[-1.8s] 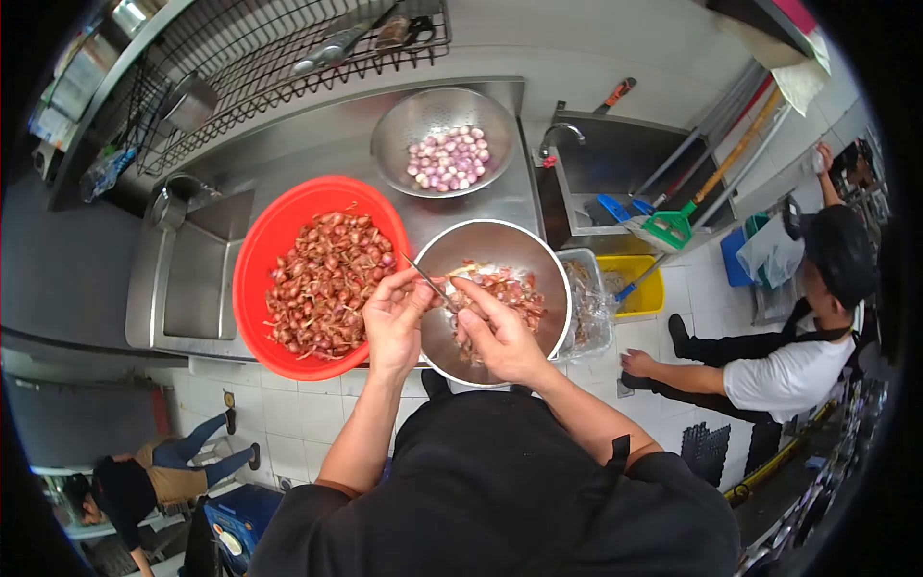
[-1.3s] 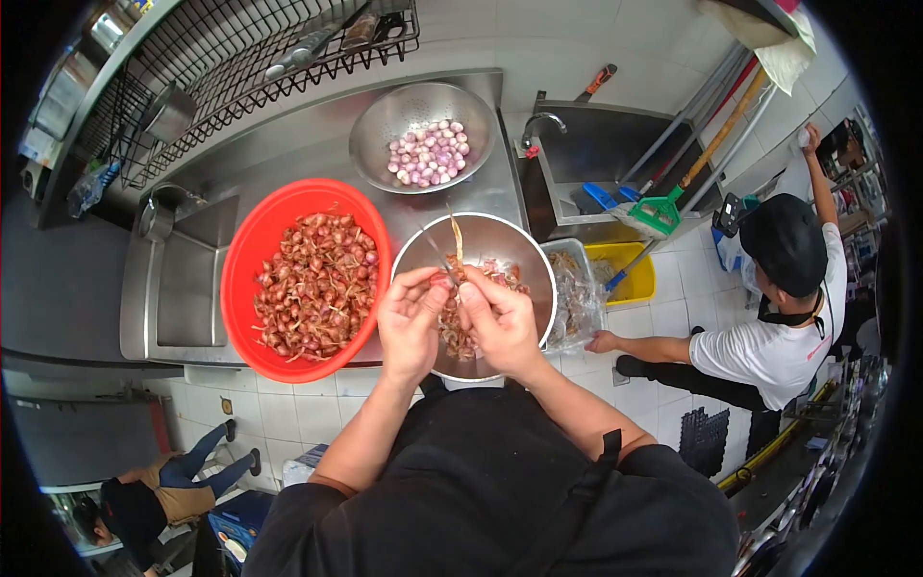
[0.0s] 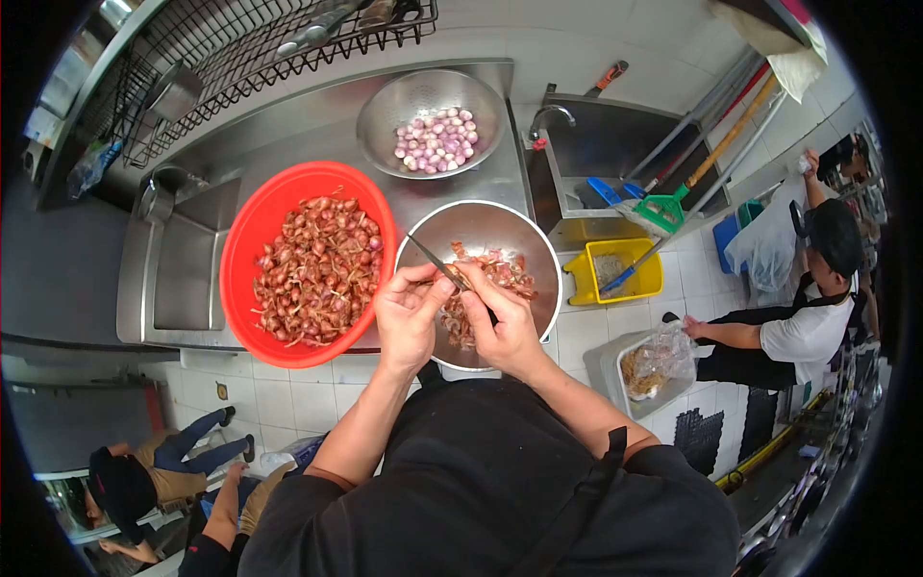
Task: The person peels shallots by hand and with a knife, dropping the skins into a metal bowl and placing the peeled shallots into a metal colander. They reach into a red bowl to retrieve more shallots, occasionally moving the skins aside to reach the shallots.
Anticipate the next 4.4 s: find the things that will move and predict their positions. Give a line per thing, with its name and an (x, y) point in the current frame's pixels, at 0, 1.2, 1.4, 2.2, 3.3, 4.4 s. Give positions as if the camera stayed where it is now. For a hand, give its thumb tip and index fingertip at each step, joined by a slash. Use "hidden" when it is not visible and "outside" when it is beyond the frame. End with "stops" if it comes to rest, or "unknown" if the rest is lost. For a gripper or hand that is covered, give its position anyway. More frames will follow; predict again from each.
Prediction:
small knife with black handle: (444, 270) (468, 258) (447, 269) (456, 266) (451, 247) (464, 261)
left hand: (443, 280)/(434, 261) (420, 264)/(433, 244) (431, 268)/(438, 244) (430, 274)/(435, 246) (431, 279)/(434, 246) (419, 270)/(423, 246)
right hand: (466, 295)/(461, 260) (488, 277)/(487, 263) (469, 291)/(461, 254) (471, 281)/(461, 250) (478, 281)/(456, 260) (482, 283)/(486, 287)

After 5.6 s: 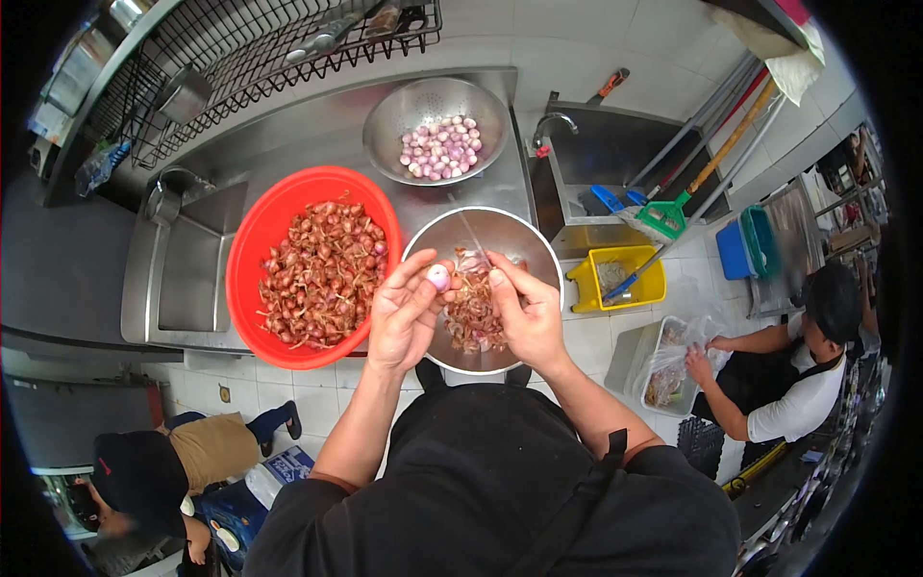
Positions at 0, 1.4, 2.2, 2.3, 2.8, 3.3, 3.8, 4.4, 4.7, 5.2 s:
small knife with black handle: (479, 248) (453, 262) (523, 277) (539, 270) (503, 271) (456, 276) (452, 281) (456, 263) (453, 246) (504, 247)
round pale shallot: hidden hidden hidden hidden hidden (376, 243) (438, 269) (449, 271) (455, 270) (428, 253)
left hand: (424, 280)/(431, 251) (438, 284)/(428, 262) (448, 190)/(450, 200) (468, 275)/(451, 273) (393, 266)/(393, 263) (374, 250)/(371, 228) (444, 280)/(437, 259) (456, 277)/(439, 256) (462, 281)/(441, 257) (409, 253)/(425, 231)
right hand: (490, 275)/(481, 254) (477, 292)/(466, 264) (508, 283)/(505, 289) (514, 281)/(515, 294) (489, 301)/(496, 286) (479, 297)/(470, 278) (480, 306)/(473, 266) (481, 292)/(477, 249) (479, 279)/(476, 247) (511, 264)/(501, 255)

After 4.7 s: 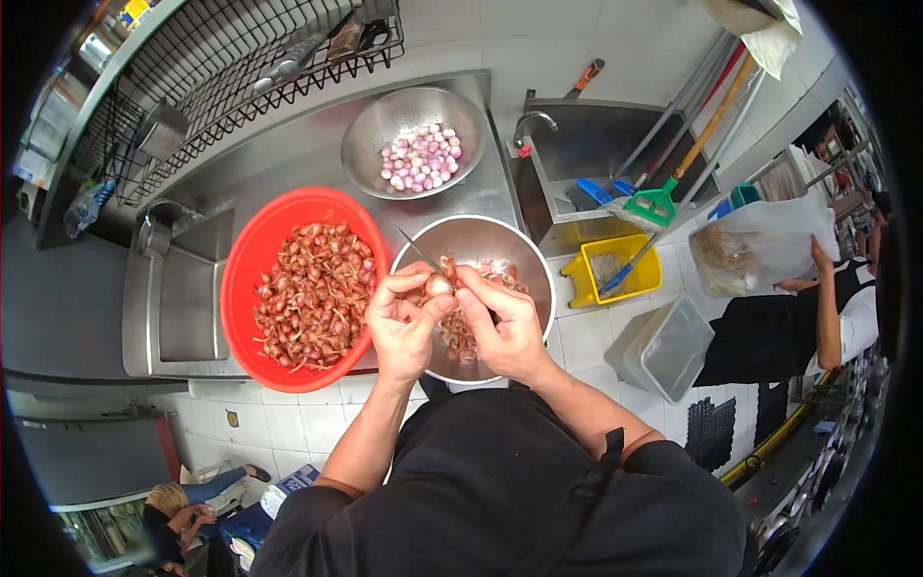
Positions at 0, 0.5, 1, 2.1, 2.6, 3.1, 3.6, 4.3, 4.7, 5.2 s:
small knife with black handle: (433, 264) (487, 257) (440, 278) (484, 279) (461, 286) (431, 295) (423, 295) (424, 292) (434, 300) (442, 276)
round pale shallot: (438, 287) (411, 271) (417, 279) (419, 280) (421, 287) (420, 290) (423, 289) (421, 288) (423, 288) (428, 293)
left hand: (446, 297)/(423, 275) (392, 274)/(406, 249) (418, 285)/(411, 264) (396, 280)/(416, 256) (407, 286)/(420, 258) (414, 287)/(427, 265) (418, 295)/(423, 267) stops
right hand: (462, 295)/(457, 262) (496, 273)/(486, 265) (469, 308)/(472, 264) (495, 275)/(475, 282) (476, 312)/(469, 274) (461, 317)/(454, 277) (462, 325)/(446, 286) (454, 317)/(440, 282) (454, 319)/(438, 287) (464, 307)/(449, 279)

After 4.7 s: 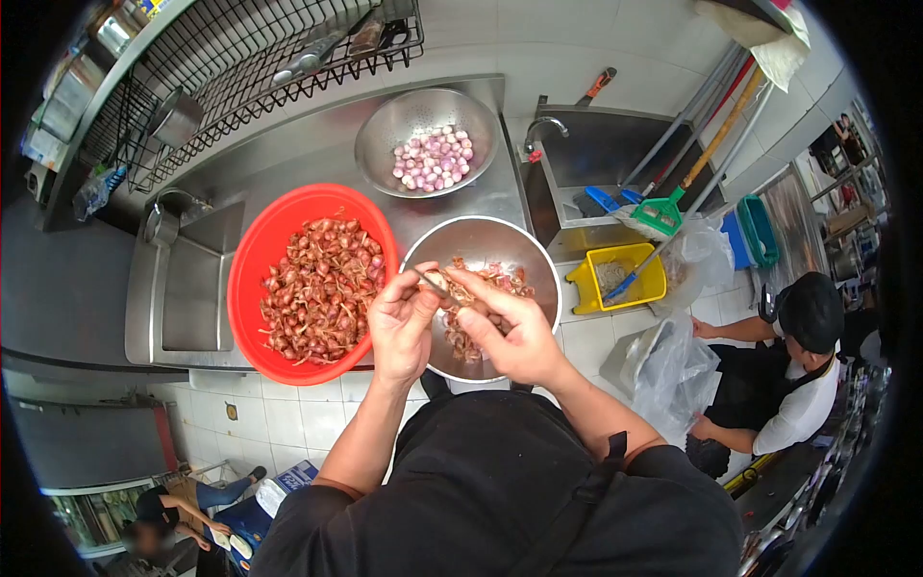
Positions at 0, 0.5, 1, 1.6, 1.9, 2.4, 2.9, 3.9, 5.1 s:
small knife with black handle: (446, 294) (454, 272) (460, 278) (440, 286) (435, 295) (465, 282) (457, 263) (455, 285) (469, 283)
round pale shallot: (434, 283) (439, 288) (444, 298) (441, 298) (435, 293) (428, 288) (436, 290) (442, 305) (461, 294)
left hand: (430, 290)/(430, 262) (432, 293)/(436, 263) (443, 309)/(444, 273) (444, 307)/(438, 274) (440, 303)/(433, 272) (430, 298)/(429, 263) (429, 295)/(430, 264) (437, 307)/(435, 268) (456, 300)/(448, 277)
right hand: (464, 313)/(449, 282) (474, 302)/(460, 275) (481, 301)/(464, 276) (470, 316)/(458, 278) (468, 312)/(452, 277) (477, 298)/(467, 260) (474, 295)/(466, 265) (478, 308)/(463, 287) (492, 306)/(480, 275)

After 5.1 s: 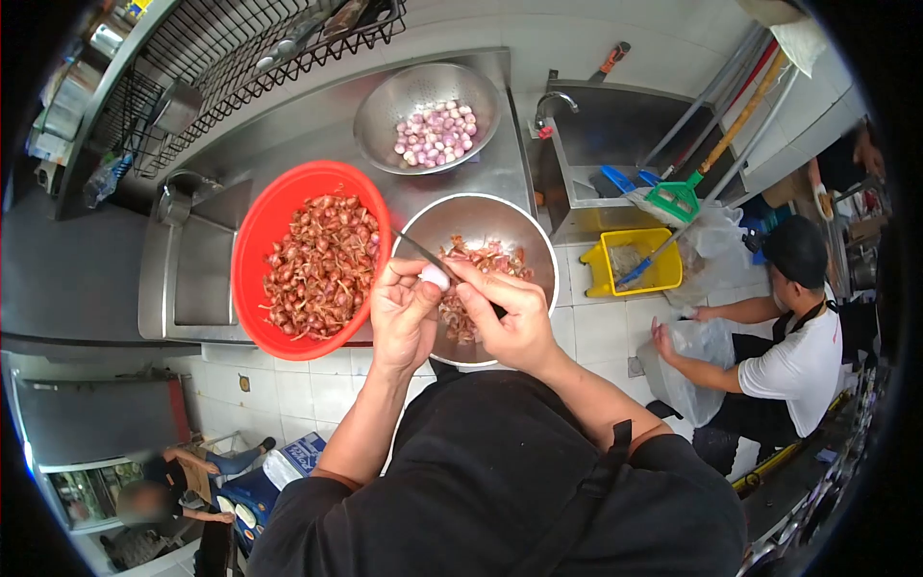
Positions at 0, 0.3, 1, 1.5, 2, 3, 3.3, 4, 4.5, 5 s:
small knife with black handle: (440, 265) (484, 236) (483, 261) (413, 254) (468, 260) (500, 272) (479, 287) (485, 293) (426, 275) (427, 270)
round pale shallot: (434, 277) (452, 271) (461, 284) (396, 265) (397, 252) hidden hidden hidden hidden hidden
left hand: (427, 283)/(422, 259) (441, 278)/(442, 243) (467, 294)/(449, 261) (385, 270)/(395, 241) (380, 242)/(409, 245) (423, 164)/(404, 145) (359, 217)/(361, 217) (340, 209)/(337, 195) (410, 268)/(408, 247) (423, 271)/(415, 252)
right hand: (464, 291)/(453, 257) (504, 260)/(494, 236) (510, 279)/(494, 255) (427, 268)/(419, 242) (472, 276)/(473, 271) (480, 283)/(482, 283) (477, 293)/(485, 275) (468, 295)/(475, 286) (447, 298)/(448, 258) (448, 295)/(436, 255)

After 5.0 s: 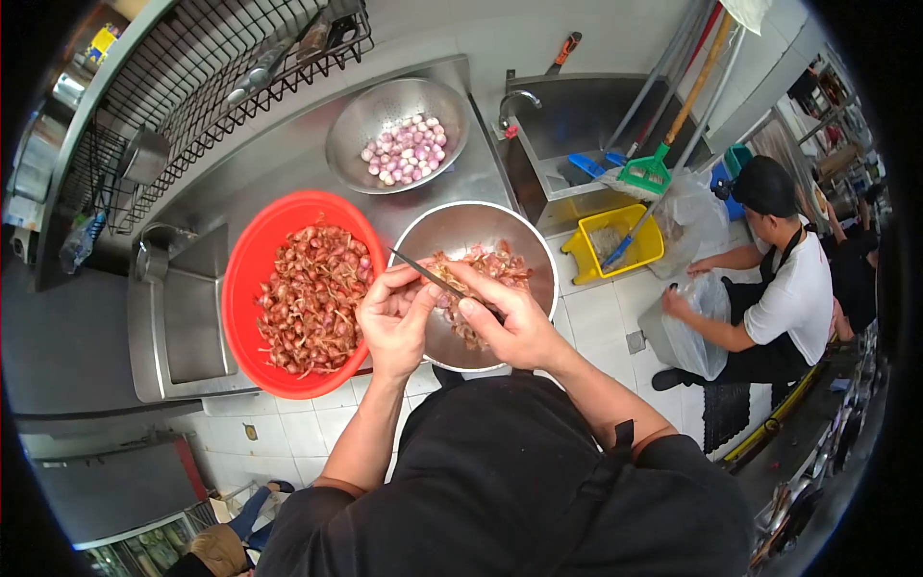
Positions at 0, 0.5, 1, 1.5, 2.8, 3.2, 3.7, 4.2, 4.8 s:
small knife with black handle: (438, 281) (437, 263) (469, 267) (432, 288) (453, 253) (485, 250) (425, 289) (429, 280) (409, 295)
reddish shallot: (431, 286) (436, 282) (404, 272) (412, 287) (420, 278) (413, 278) (423, 283) (416, 289) (409, 287)
left hand: (433, 283)/(422, 265) (437, 292)/(424, 270) (385, 269)/(400, 251) (419, 289)/(407, 261) (418, 282)/(422, 258) (408, 281)/(414, 255) (431, 296)/(413, 272) (418, 301)/(402, 277) (414, 296)/(402, 267)
right hand: (464, 302)/(444, 265) (459, 293)/(451, 259) (490, 277)/(486, 249) (457, 312)/(447, 278) (471, 277)/(458, 256) (497, 264)/(489, 242) (453, 311)/(442, 272) (449, 300)/(436, 267) (443, 316)/(426, 274)

